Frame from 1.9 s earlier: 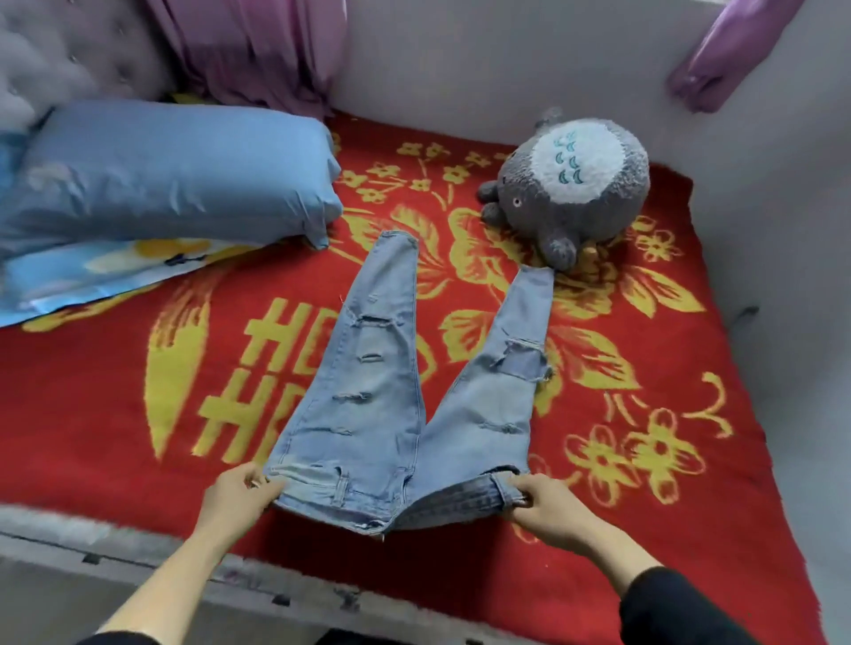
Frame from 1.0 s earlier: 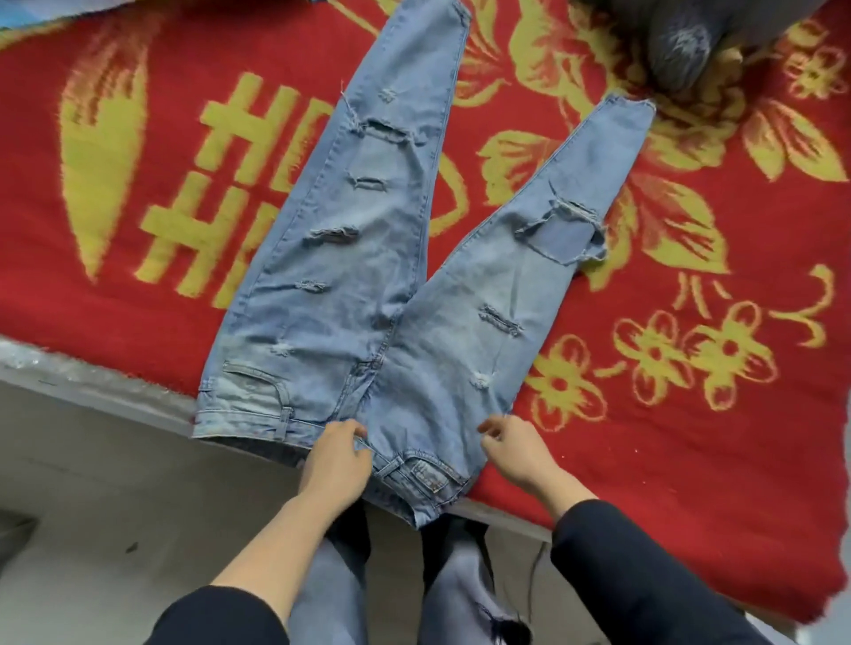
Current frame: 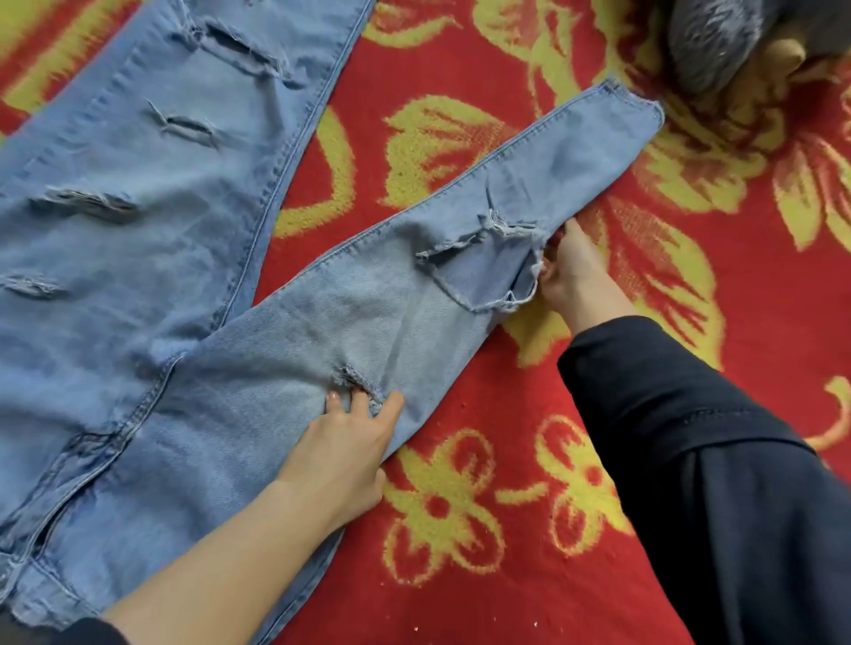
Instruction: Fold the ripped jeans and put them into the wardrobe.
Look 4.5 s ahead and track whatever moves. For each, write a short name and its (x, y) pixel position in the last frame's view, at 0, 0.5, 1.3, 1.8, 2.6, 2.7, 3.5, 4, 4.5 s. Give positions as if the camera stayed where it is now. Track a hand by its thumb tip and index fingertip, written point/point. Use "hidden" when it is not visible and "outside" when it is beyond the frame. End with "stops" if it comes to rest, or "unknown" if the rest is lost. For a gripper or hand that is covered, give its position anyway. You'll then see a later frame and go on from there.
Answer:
light blue ripped jeans: (219, 332) (220, 336) (208, 339) (202, 349) (65, 272) (35, 242) (160, 202) (206, 156) (195, 145)
left hand: (349, 505)/(375, 420) (378, 449)/(395, 384) (350, 475)/(390, 384) (277, 630)/(322, 498) outside outside (62, 150)/(55, 135) (97, 167)/(76, 135) (91, 143)/(62, 108)
right hand: (549, 209)/(543, 224) (553, 164)/(564, 163) (522, 184)/(531, 197) (480, 323)/(493, 320) outside (114, 6)/outside (312, 87)/(314, 89) outside/(387, 5) (241, 10)/outside

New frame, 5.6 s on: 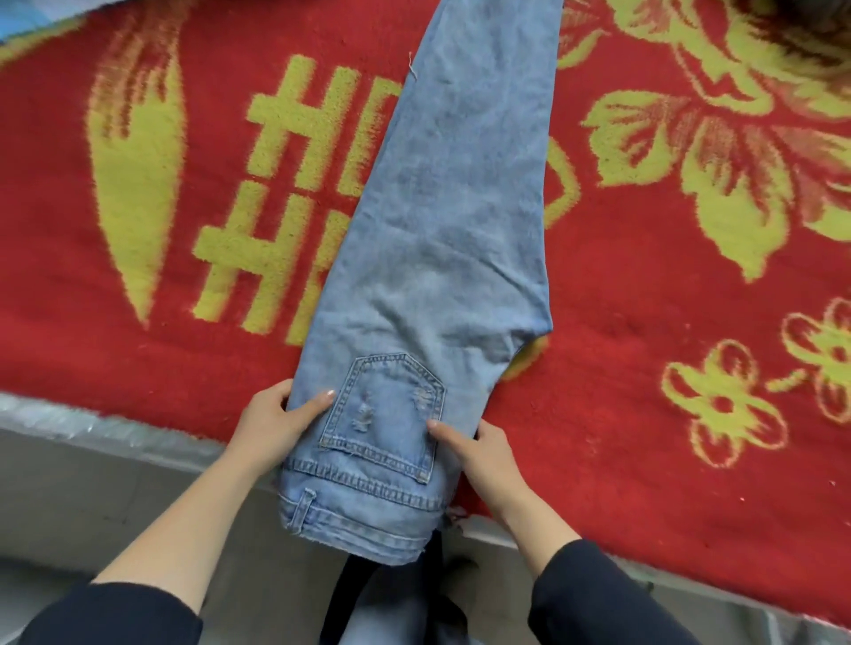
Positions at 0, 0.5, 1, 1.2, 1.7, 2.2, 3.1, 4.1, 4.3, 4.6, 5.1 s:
light blue ripped jeans: (439, 266) (470, 383) (507, 521) (507, 474) (484, 302) (477, 270) (480, 249) (505, 302) (490, 302) (488, 300) (479, 319)
left hand: (334, 393)/(331, 397) (387, 585)/(352, 516) (412, 644)/(423, 605) (402, 472)/(424, 483) (402, 156)/(423, 185) (413, 79)/(423, 101) (385, 421)/(439, 357) (430, 256)/(429, 261) (417, 239)/(434, 223) (414, 245)/(435, 216) (454, 246)/(453, 211)
right hand: (430, 426)/(432, 412) (510, 558)/(550, 494) (583, 638)/outside (636, 521)/(571, 509) (545, 226)/(539, 236) (531, 164)/(542, 155) (529, 397)/(511, 367) (563, 258)/(583, 270) (554, 242)/(563, 247) (546, 229)/(545, 225) (499, 274)/(502, 226)

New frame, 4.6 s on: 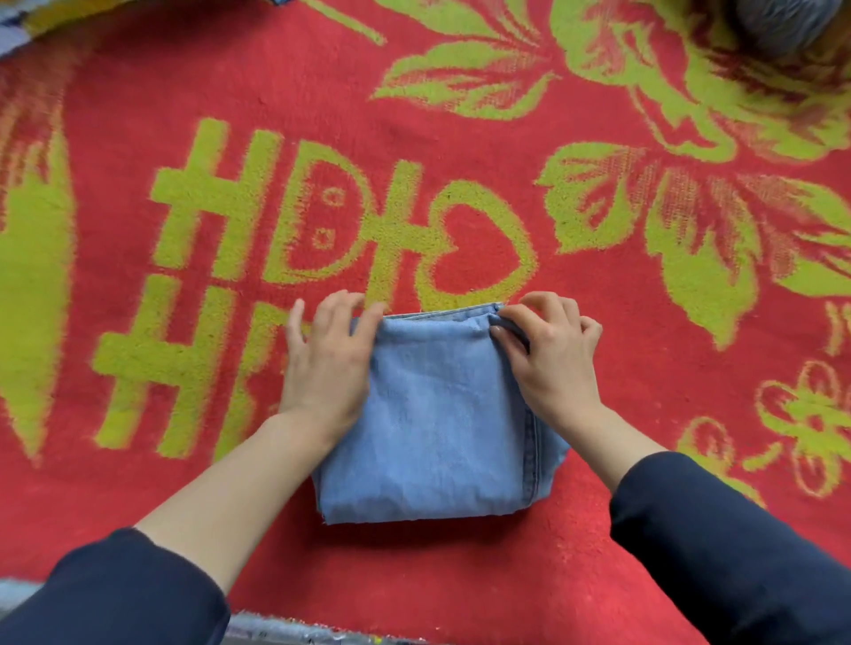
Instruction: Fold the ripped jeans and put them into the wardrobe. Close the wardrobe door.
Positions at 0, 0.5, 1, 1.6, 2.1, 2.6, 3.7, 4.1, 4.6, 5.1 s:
light blue ripped jeans: (436, 415) (430, 426) (417, 578) outside outside outside outside outside hidden hidden
left hand: (350, 348)/(373, 311) (398, 341)/(397, 296) (358, 556)/(368, 507) outside outside outside outside outside unknown
right hand: (498, 323)/(498, 315) (451, 367)/(453, 305) (477, 519)/(442, 475) outside outside outside outside outside unknown

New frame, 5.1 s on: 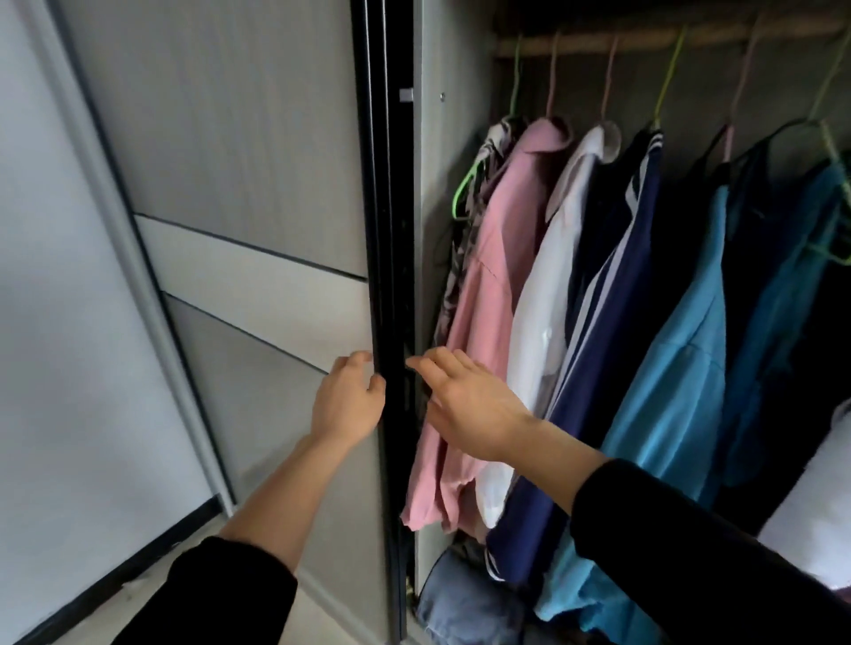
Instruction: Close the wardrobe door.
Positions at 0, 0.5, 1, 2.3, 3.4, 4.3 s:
gray sliding wardrobe door: (253, 293) (238, 225) (251, 231) (385, 279) outside outside
left hand: (375, 374)/(368, 352) (387, 323)/(364, 321) (390, 321)/(364, 331) (574, 384)/(545, 393) outside outside
right hand: (436, 400)/(410, 355) (402, 277)/(365, 246) (385, 266)/(359, 246) (591, 304)/(578, 306) outside outside

